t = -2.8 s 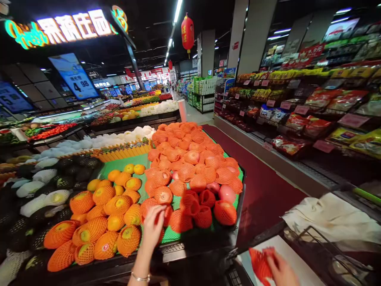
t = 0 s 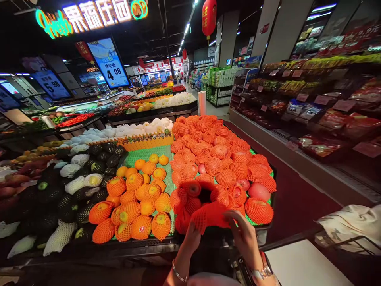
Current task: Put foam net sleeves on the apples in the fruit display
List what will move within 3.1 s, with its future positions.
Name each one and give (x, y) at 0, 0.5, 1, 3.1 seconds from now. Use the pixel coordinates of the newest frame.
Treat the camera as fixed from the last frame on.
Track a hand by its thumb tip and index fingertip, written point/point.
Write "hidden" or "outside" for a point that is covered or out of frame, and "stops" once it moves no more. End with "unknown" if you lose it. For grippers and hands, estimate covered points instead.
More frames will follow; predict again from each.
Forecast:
orange foam net sleeve: (211, 216) (210, 223) (214, 234) (199, 222)
large red apple: (260, 192) (260, 192) (260, 192) (224, 210)
right hand: (229, 218)/(223, 216) (220, 238)/(215, 218) (219, 248)/(209, 219) (233, 213)/(229, 196)

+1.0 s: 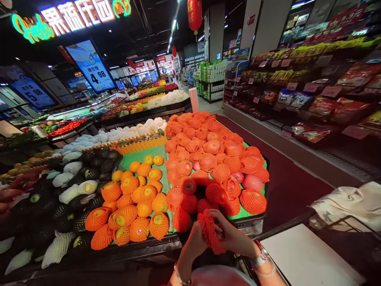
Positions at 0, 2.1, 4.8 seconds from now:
orange foam net sleeve: (209, 230) (194, 220) (209, 221)
large red apple: (253, 184) (218, 205) (206, 213)
left hand: (216, 233)/(215, 236) (199, 231)/(198, 202) (197, 224)/(199, 212)
right hand: (215, 243)/(204, 215) (226, 207)/(222, 191) (214, 210)/(210, 205)

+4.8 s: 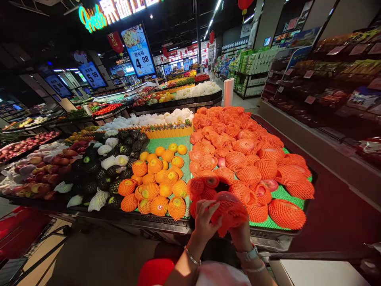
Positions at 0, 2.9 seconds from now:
orange foam net sleeve: (229, 216) (220, 207)
large red apple: (229, 208) (217, 205)
left hand: (217, 215)/(221, 204) (225, 222)/(197, 192)
right hand: (236, 207)/(232, 202) (233, 195)/(227, 190)

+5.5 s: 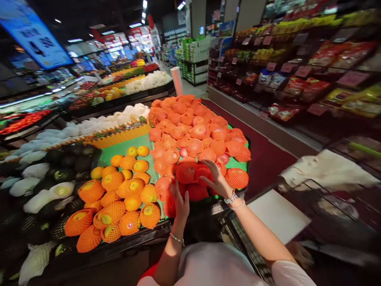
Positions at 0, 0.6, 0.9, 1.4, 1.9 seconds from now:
orange foam net sleeve: (188, 174) (182, 169) (186, 172) stops
orange foam net sleeve: hidden hidden hidden (283, 243) (222, 185)
left hand: (187, 189)/(177, 179) (194, 180)/(175, 168) (194, 182)/(175, 172) (189, 191)/(184, 184) (214, 224)/(223, 221)

